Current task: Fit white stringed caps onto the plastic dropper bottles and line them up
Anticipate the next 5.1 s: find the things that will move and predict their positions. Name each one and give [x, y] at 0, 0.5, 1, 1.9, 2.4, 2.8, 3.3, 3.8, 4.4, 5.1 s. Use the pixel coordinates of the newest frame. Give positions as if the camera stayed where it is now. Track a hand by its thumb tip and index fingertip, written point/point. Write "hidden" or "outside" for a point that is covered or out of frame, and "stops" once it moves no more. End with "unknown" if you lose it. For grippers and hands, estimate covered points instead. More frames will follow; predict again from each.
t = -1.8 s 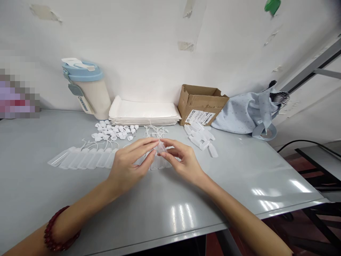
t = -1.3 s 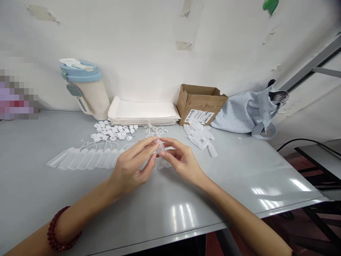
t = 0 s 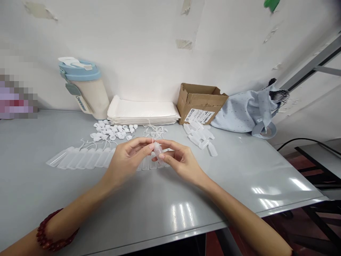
translucent dropper bottle: [159, 151] [159, 152] [162, 155] [178, 148] [180, 154] [179, 156] stops
white stringed cap: [156, 145] [156, 145] [160, 143] [177, 137] [179, 146] [178, 148] stops
left hand: [154, 145]/[156, 143] [157, 148]/[156, 145] [164, 163]/[163, 140] [177, 150]/[180, 138] [182, 159]/[178, 148] [181, 161]/[177, 151] [180, 161]/[177, 152] [180, 162]/[177, 152] [181, 163]/[180, 153] [181, 163]/[179, 154]
right hand: [159, 156]/[154, 142] [159, 155]/[156, 145] [164, 152]/[158, 145] [180, 141]/[177, 147] [181, 151]/[188, 157] [183, 153]/[183, 158] [182, 154]/[180, 155] [181, 154]/[180, 156] [183, 152]/[182, 152] [182, 153]/[180, 154]

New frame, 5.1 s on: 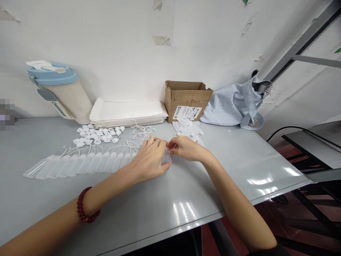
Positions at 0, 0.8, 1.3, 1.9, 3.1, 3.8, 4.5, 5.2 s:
translucent dropper bottle: hidden hidden [183, 132] [181, 132] [180, 133] [154, 142] [154, 144] [157, 147]
white stringed cap: hidden hidden hidden hidden [125, 140] [145, 144] [148, 143] [154, 139]
left hand: [168, 161]/[167, 153] [163, 150]/[158, 138] [114, 137]/[120, 138] [120, 145]/[129, 147] [120, 142]/[128, 143] [140, 146]/[148, 141] [142, 153]/[153, 146] [155, 157]/[154, 140]
right hand: [169, 151]/[168, 152] [174, 143]/[172, 145] [184, 133]/[180, 131] [182, 135]/[180, 132] [178, 138]/[176, 132] [154, 147]/[152, 139] [149, 151]/[152, 139] [147, 148]/[155, 143]

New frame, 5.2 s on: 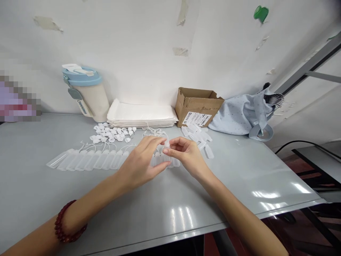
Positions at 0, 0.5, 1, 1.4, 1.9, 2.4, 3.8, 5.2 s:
translucent dropper bottle: [167, 150] [174, 150] [181, 156] [180, 156] [179, 157] [179, 157] [179, 159] hidden
white stringed cap: [166, 142] [173, 140] [181, 147] [180, 149] [178, 149] [179, 150] [178, 151] hidden
translucent dropper bottle: hidden hidden hidden hidden hidden hidden [185, 131] [160, 151]
left hand: [168, 159]/[167, 143] [176, 155]/[175, 141] [186, 164]/[183, 152] [186, 164]/[182, 154] [184, 164]/[180, 153] [185, 165]/[180, 153] [149, 136]/[148, 140] [151, 148]/[148, 147]
right hand: [162, 150]/[168, 146] [173, 142]/[176, 142] [188, 147]/[187, 155] [188, 150]/[187, 157] [187, 151]/[187, 158] [187, 150]/[187, 158] [189, 138]/[180, 134] [159, 156]/[159, 143]

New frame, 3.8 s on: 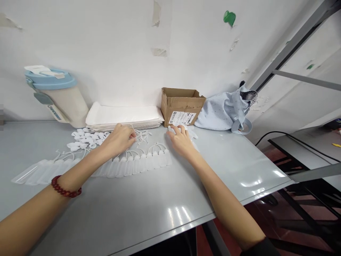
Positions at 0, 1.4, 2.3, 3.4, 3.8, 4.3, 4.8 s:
translucent dropper bottle: [172, 131] [145, 153] [143, 153] [148, 155] [165, 147] [174, 152] [174, 154]
white stringed cap: hidden [136, 150] [141, 143] [147, 145] [164, 139] hidden hidden
left hand: [135, 138]/[134, 142] [133, 150]/[131, 150] [142, 160]/[142, 143] [150, 162]/[148, 144] [168, 153]/[165, 141] [179, 159]/[172, 149] [178, 162]/[173, 152]
right hand: [175, 137]/[168, 133] [143, 158]/[143, 145] [142, 156]/[139, 147] [146, 149]/[145, 149] [164, 141]/[164, 146] [177, 149]/[182, 156] [182, 151]/[180, 156]

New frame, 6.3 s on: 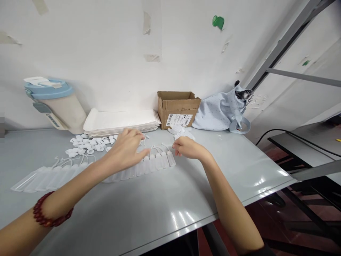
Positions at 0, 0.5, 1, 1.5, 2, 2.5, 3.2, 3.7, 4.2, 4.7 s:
translucent dropper bottle: hidden [177, 138] [177, 137] [164, 137] [151, 145] [149, 145] [161, 142] [176, 150] [178, 157] [176, 158]
white stringed cap: hidden hidden hidden [148, 131] [145, 143] [146, 140] [159, 133] [175, 142] hidden hidden
left hand: [150, 148]/[144, 142] [136, 140]/[138, 140] [149, 136]/[145, 143] [150, 133]/[149, 137] [146, 140]/[142, 151] [148, 138]/[141, 151] [164, 148]/[162, 136] [179, 156]/[174, 149] [181, 161]/[176, 156] [179, 162]/[174, 157]
right hand: [176, 148]/[177, 155] [179, 138]/[176, 137] [179, 141]/[177, 136] [159, 141]/[159, 133] [150, 150]/[147, 140] [148, 149]/[145, 139] [159, 137]/[157, 133] [181, 147]/[177, 152] [179, 151]/[181, 155] [179, 156]/[178, 158]

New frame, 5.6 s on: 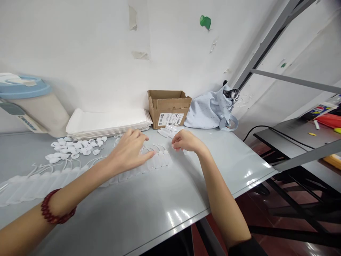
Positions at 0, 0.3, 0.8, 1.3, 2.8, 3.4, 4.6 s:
translucent dropper bottle: hidden [176, 145] [174, 143] [159, 131] [140, 142] [141, 144] [166, 146]
white stringed cap: hidden hidden hidden hidden [134, 136] [138, 137] [163, 139]
left hand: [155, 151]/[148, 141] [122, 142]/[122, 146] [119, 145]/[124, 143] [113, 149]/[122, 149] [133, 137]/[135, 136] [134, 139]/[140, 139] [166, 150]/[163, 146]
right hand: [176, 147]/[173, 148] [181, 145]/[174, 144] [176, 148]/[171, 144] [161, 130]/[165, 129] [140, 146]/[148, 142] [141, 148]/[147, 142] [163, 145]/[161, 143]

